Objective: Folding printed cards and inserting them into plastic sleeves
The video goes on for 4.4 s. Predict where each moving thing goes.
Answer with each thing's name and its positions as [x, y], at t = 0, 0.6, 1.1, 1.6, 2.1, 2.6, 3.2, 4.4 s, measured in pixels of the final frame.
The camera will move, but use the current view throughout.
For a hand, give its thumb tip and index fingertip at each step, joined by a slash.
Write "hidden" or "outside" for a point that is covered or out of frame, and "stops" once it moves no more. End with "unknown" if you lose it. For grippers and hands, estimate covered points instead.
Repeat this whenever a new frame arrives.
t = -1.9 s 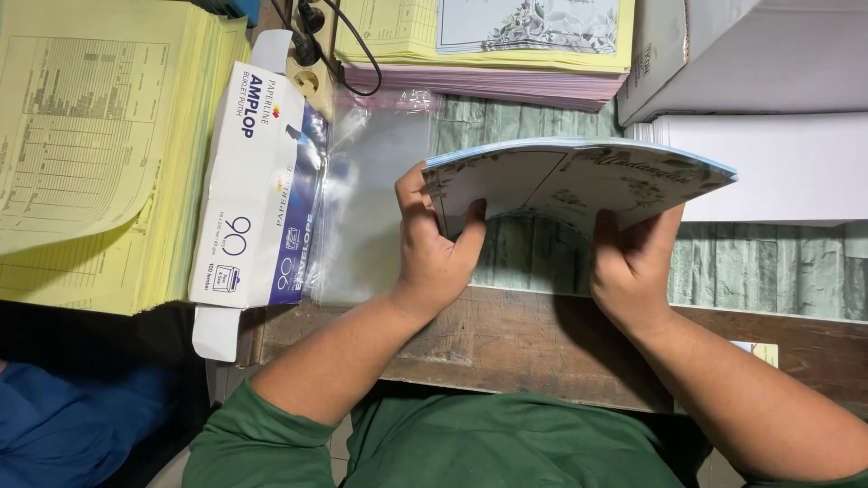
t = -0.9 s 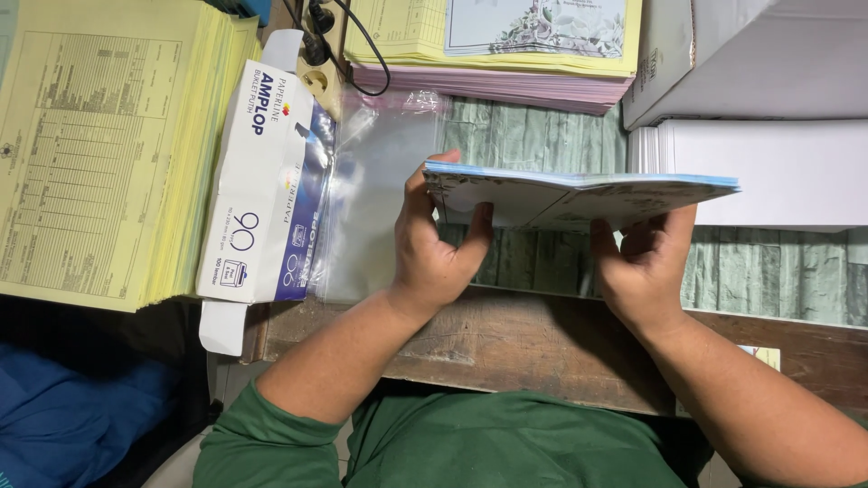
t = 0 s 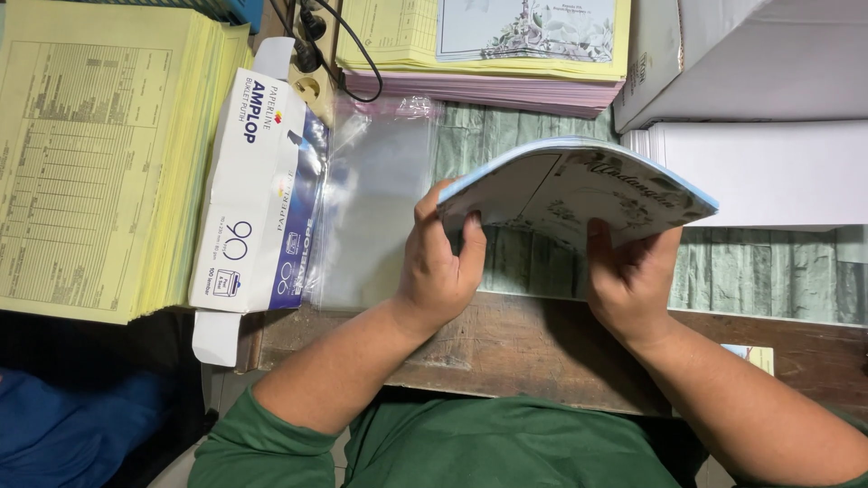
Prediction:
stack of floral invitation cards: [572, 190] [565, 193] [569, 191] [565, 184] [526, 193] [521, 197] stops
left hand: [471, 217]/[456, 185] [466, 215]/[444, 176] [470, 208]/[464, 195] [462, 208]/[449, 177] [457, 212]/[431, 150] [436, 196]/[434, 157] [444, 196]/[439, 166] [474, 217]/[441, 164]
right hand: [595, 229]/[633, 182] [599, 238]/[652, 183] [597, 232]/[644, 177] [593, 229]/[644, 172] [583, 222]/[611, 176] [590, 223]/[617, 166] [586, 224]/[618, 168] [558, 240]/[599, 178]

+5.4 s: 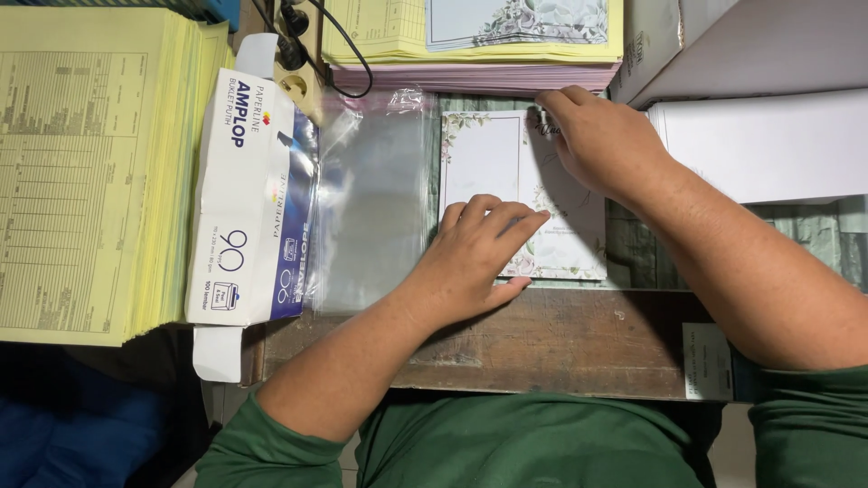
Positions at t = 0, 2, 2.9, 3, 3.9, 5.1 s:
folded floral invitation card: hidden [742, 210] [650, 176] [647, 175] [616, 188] [239, 114]
clear plastic sleeve: hidden [650, 252] [608, 189] [606, 190] [612, 174] [363, 215]
left hand: [522, 280]/[543, 217] [512, 244]/[495, 151] [490, 203]/[461, 165] [492, 205]/[446, 170] [500, 212]/[503, 207] [224, 218]/[155, 218]
right hand: [564, 133]/[543, 99] outside [737, 151]/[758, 129] [736, 151]/[758, 128] [709, 169]/[740, 146] [394, 292]/[375, 282]

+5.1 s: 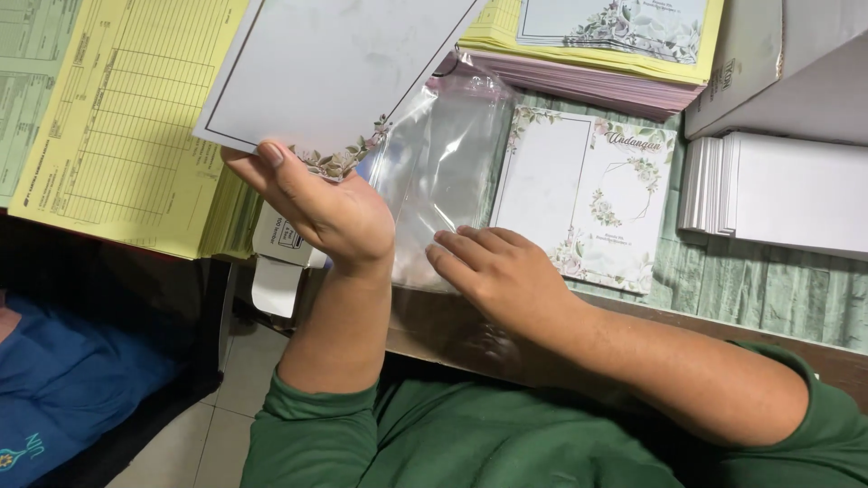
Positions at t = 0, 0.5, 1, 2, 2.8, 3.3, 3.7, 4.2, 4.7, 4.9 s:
folded floral invitation card: [339, 68] [354, 80] [411, 81] [536, 150] [507, 165] [561, 181] [591, 196] [586, 187] stops
clear plastic sleeve: [437, 183] [436, 186] [438, 192] [451, 168] stops
left hand: [303, 164]/[245, 151] [275, 185]/[223, 176] [292, 169]/[238, 137] [554, 217]/[513, 124] [556, 196]/[560, 137] [547, 183]/[536, 118] [518, 156]/[509, 104] [534, 174]/[517, 105] [564, 228]/[579, 181] [566, 277]/[581, 223]
right hand: [448, 264]/[431, 251] [437, 266]/[421, 255] [415, 279]/[408, 247] [564, 238]/[567, 120] [646, 258]/[579, 150] [606, 269]/[557, 224] [605, 272]/[570, 223] [598, 264]/[569, 218] [593, 276]/[564, 220] [588, 293]/[570, 223]

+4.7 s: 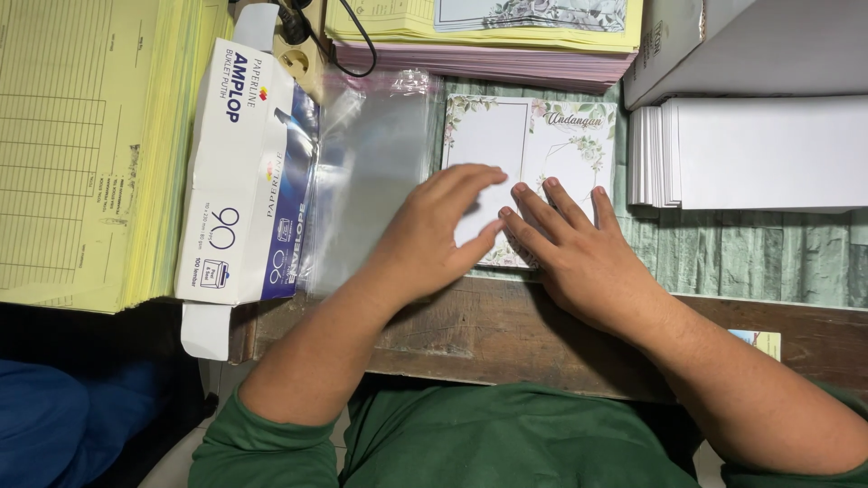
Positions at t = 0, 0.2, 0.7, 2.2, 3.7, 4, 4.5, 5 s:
stack of floral invitation cards: [528, 186] [528, 186] [528, 186] [520, 185] [595, 288] [598, 288] [599, 284] [598, 280]
left hand: [499, 228]/[507, 176] [512, 275]/[520, 218] [506, 280]/[515, 229] [516, 273]/[513, 226] [502, 302]/[531, 272] [501, 295]/[531, 269] [499, 285]/[529, 272] [503, 284]/[529, 270]
right hand: [546, 266]/[507, 214] [540, 286]/[514, 217] [545, 196]/[526, 172] [551, 118]/[542, 92] [522, 176]/[534, 94] [516, 160]/[541, 109] [509, 139]/[540, 125] [519, 134]/[536, 116]

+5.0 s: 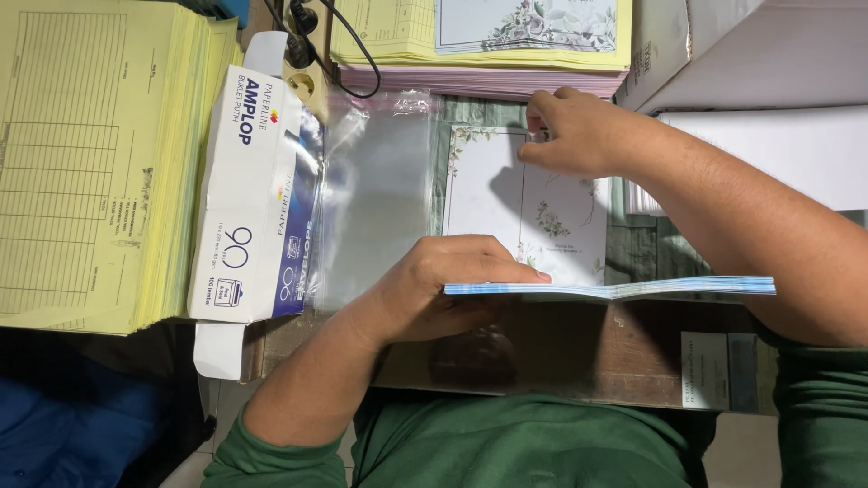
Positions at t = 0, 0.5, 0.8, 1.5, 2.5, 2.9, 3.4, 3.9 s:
stack of floral invitation cards: [608, 289] [598, 273] [590, 268] [573, 224] [571, 202] [579, 189] [576, 195] [556, 166]
floral invitation card: [525, 206] [552, 199] [543, 236] hidden hidden hidden hidden hidden
left hand: [516, 296]/[541, 281] [506, 292]/[523, 263] [508, 297]/[503, 260] [493, 231]/[459, 205] [487, 221]/[477, 194] [484, 216]/[471, 185] [486, 216]/[469, 189] [485, 214]/[451, 182]
right hand: [521, 149]/[535, 132] [579, 167]/[572, 157] [682, 280]/[607, 244] [632, 247]/[656, 217] [598, 225]/[616, 200] [599, 228]/[647, 176] [595, 231]/[650, 181] [616, 212]/[643, 182]

